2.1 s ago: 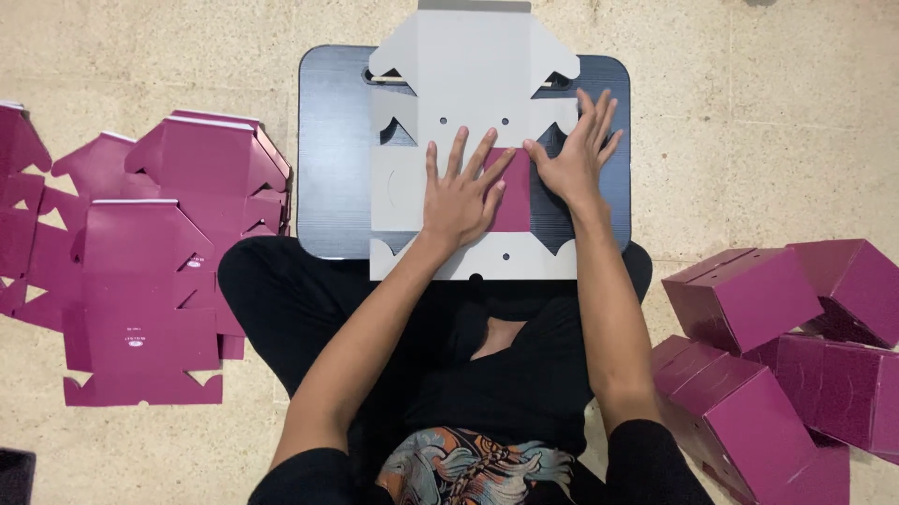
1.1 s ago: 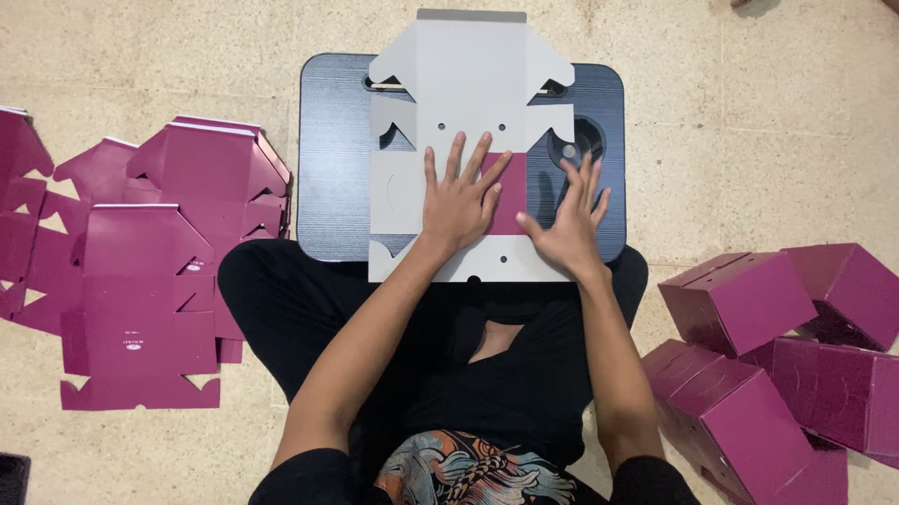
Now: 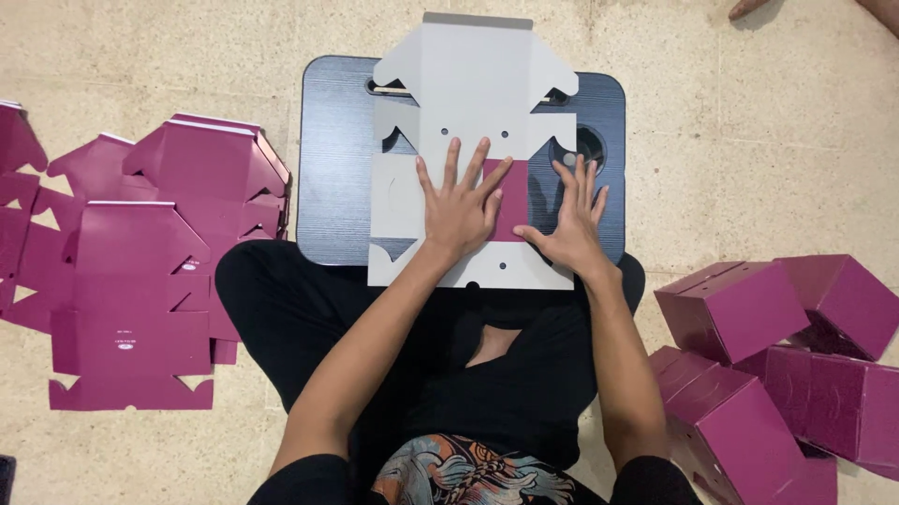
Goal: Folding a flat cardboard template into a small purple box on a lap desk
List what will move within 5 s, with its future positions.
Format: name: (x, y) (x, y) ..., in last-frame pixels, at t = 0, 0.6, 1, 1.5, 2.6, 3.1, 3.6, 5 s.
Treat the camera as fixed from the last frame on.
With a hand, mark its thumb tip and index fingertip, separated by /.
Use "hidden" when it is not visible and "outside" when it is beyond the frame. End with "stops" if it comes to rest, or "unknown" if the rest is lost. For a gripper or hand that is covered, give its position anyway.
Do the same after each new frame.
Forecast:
right hand: (510, 231)/(555, 163) (520, 177)/(573, 133) (517, 180)/(572, 122) (514, 247)/(557, 169) (526, 175)/(572, 119) (521, 237)/(558, 170) (526, 155)/(570, 105) (525, 223)/(563, 154)

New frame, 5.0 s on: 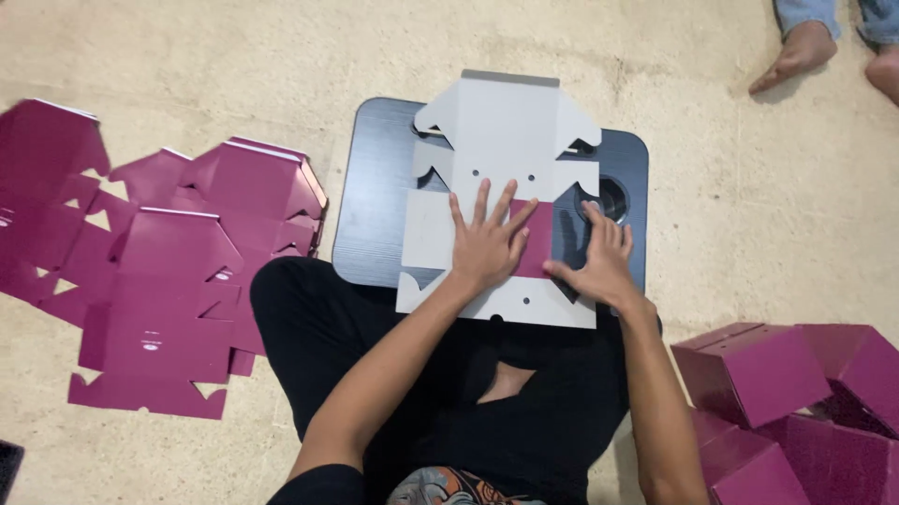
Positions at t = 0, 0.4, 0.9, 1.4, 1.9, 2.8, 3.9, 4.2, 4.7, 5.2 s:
left hand: (527, 229)/(537, 200) (527, 229)/(537, 200) (527, 228)/(537, 199) (527, 229)/(538, 200) (513, 212)/(515, 174) (402, 231)/(409, 208) (447, 214)/(457, 199) (451, 222)/(459, 198) (445, 258)/(457, 201) (456, 222)/(454, 202)
right hand: (542, 263)/(583, 202) (553, 209)/(594, 180) (546, 242)/(587, 195) (544, 272)/(572, 196) (496, 313)/(500, 295) (484, 282)/(505, 230) (467, 261)/(472, 214) stops

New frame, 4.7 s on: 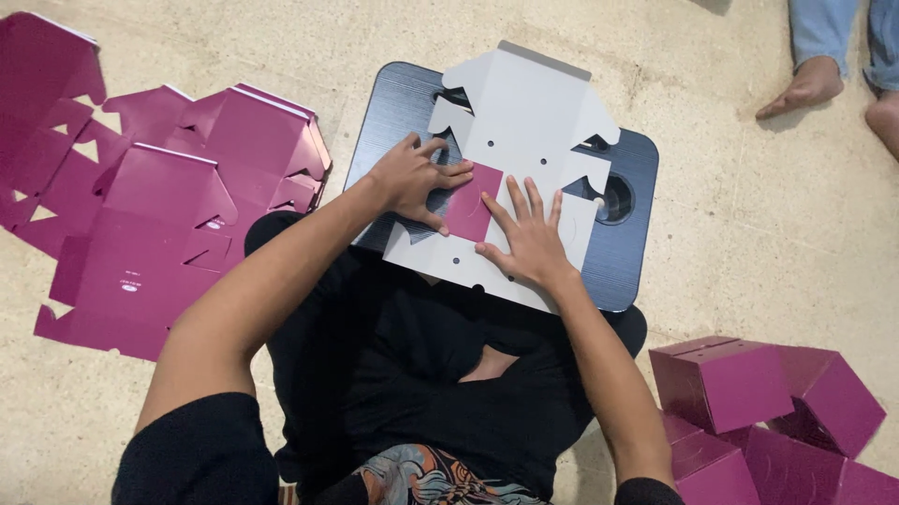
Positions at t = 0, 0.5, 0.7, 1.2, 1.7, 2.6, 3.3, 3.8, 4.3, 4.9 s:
left hand: (450, 234)/(469, 180) (464, 202)/(464, 182) (455, 218)/(466, 183) (459, 212)/(467, 182) (452, 235)/(467, 182) (453, 234)/(470, 182) (457, 223)/(467, 184) (485, 239)/(519, 213) (479, 289)/(460, 241) (487, 240)/(501, 215)
right hand: (471, 246)/(481, 194) (471, 246)/(480, 195) (472, 246)/(481, 196) (473, 247)/(480, 195) (473, 245)/(481, 194) (475, 245)/(487, 196) (476, 247)/(488, 199) (484, 260)/(507, 250) (523, 262)/(512, 255) (519, 242)/(518, 214)

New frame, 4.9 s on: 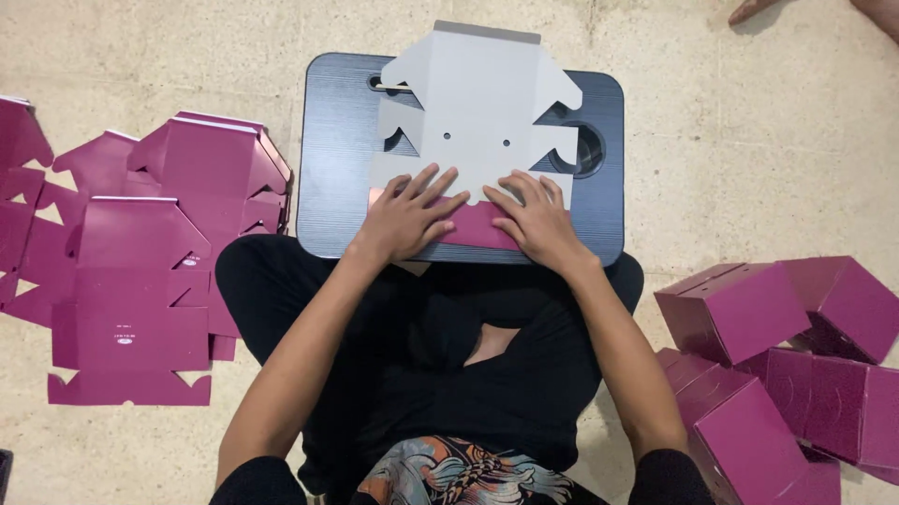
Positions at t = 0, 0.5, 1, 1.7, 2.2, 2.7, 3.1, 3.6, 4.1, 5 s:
grey and purple cardboard box template: (476, 147) (475, 150) (472, 148) (472, 148) (472, 150) (471, 147) (471, 149) (470, 147) (470, 147) (519, 191)
left hand: (457, 227)/(467, 198) (458, 239)/(470, 204) (448, 255)/(459, 207) (445, 250)/(455, 210) (436, 247)/(452, 215) (447, 252)/(448, 220) (432, 247)/(449, 218) (432, 242)/(447, 218) (428, 246)/(448, 213) (414, 230)/(383, 172)
right hand: (492, 221)/(485, 192) (456, 244)/(479, 168) (454, 249)/(474, 168) (477, 243)/(507, 174) (467, 246)/(499, 178) (457, 247)/(501, 174) (480, 250)/(507, 199) (499, 243)/(511, 200) (491, 244)/(513, 195) (442, 308)/(435, 257)

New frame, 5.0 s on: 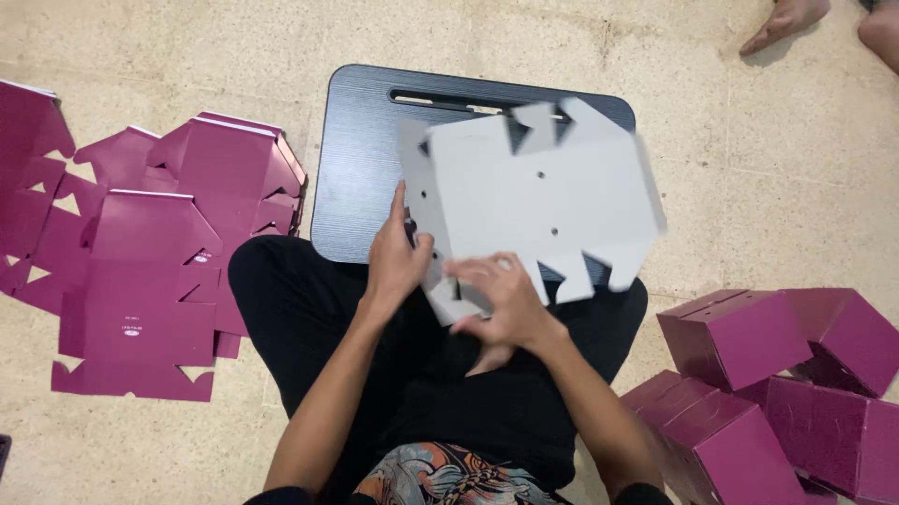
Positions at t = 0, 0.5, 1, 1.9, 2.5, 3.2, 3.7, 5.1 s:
grey and purple cardboard box template: (531, 205) (542, 185) (542, 183) (538, 188) (537, 191) (539, 191) (531, 194) (527, 197)
left hand: (425, 237)/(398, 179) (435, 324)/(447, 256) (414, 244)/(426, 240) (418, 230)/(430, 223) (418, 234)/(426, 217) (412, 233)/(421, 221) (414, 237)/(409, 222) (434, 112)/(418, 91)
right hand: (449, 315)/(445, 265) (469, 238)/(476, 187) (476, 234)/(476, 188) (461, 225)/(468, 206) (425, 242)/(455, 188) (441, 238)/(453, 188) (420, 239)/(443, 191) (427, 248)/(443, 192)

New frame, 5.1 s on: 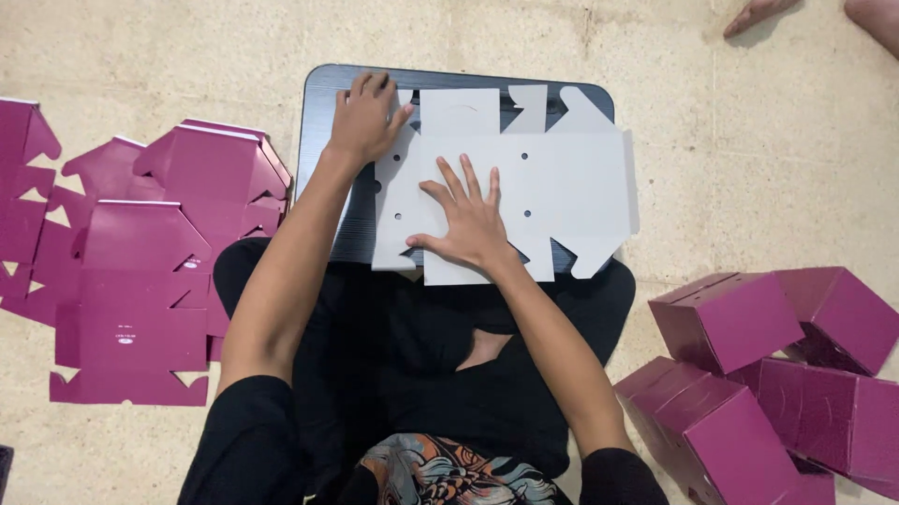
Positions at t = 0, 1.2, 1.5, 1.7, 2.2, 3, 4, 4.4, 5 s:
grey and purple cardboard box template: (506, 187) (501, 178) (501, 184) (499, 182) (502, 181) (489, 188) (482, 171) (479, 173) (486, 158)
left hand: (410, 106)/(394, 86) (408, 156)/(377, 150) (404, 153)/(390, 124) (401, 153)/(383, 126) (398, 154)/(381, 126) (401, 178)/(379, 124) (428, 271)/(446, 229) (436, 196)/(437, 178) (448, 197)/(430, 152)
right hand: (407, 241)/(421, 185) (391, 122)/(439, 69) (394, 120)/(445, 65) (396, 123)/(450, 65) (391, 120)/(450, 58) (509, 249)/(509, 220) (505, 271)/(513, 215) (513, 259)/(511, 225) (502, 197)/(494, 184)

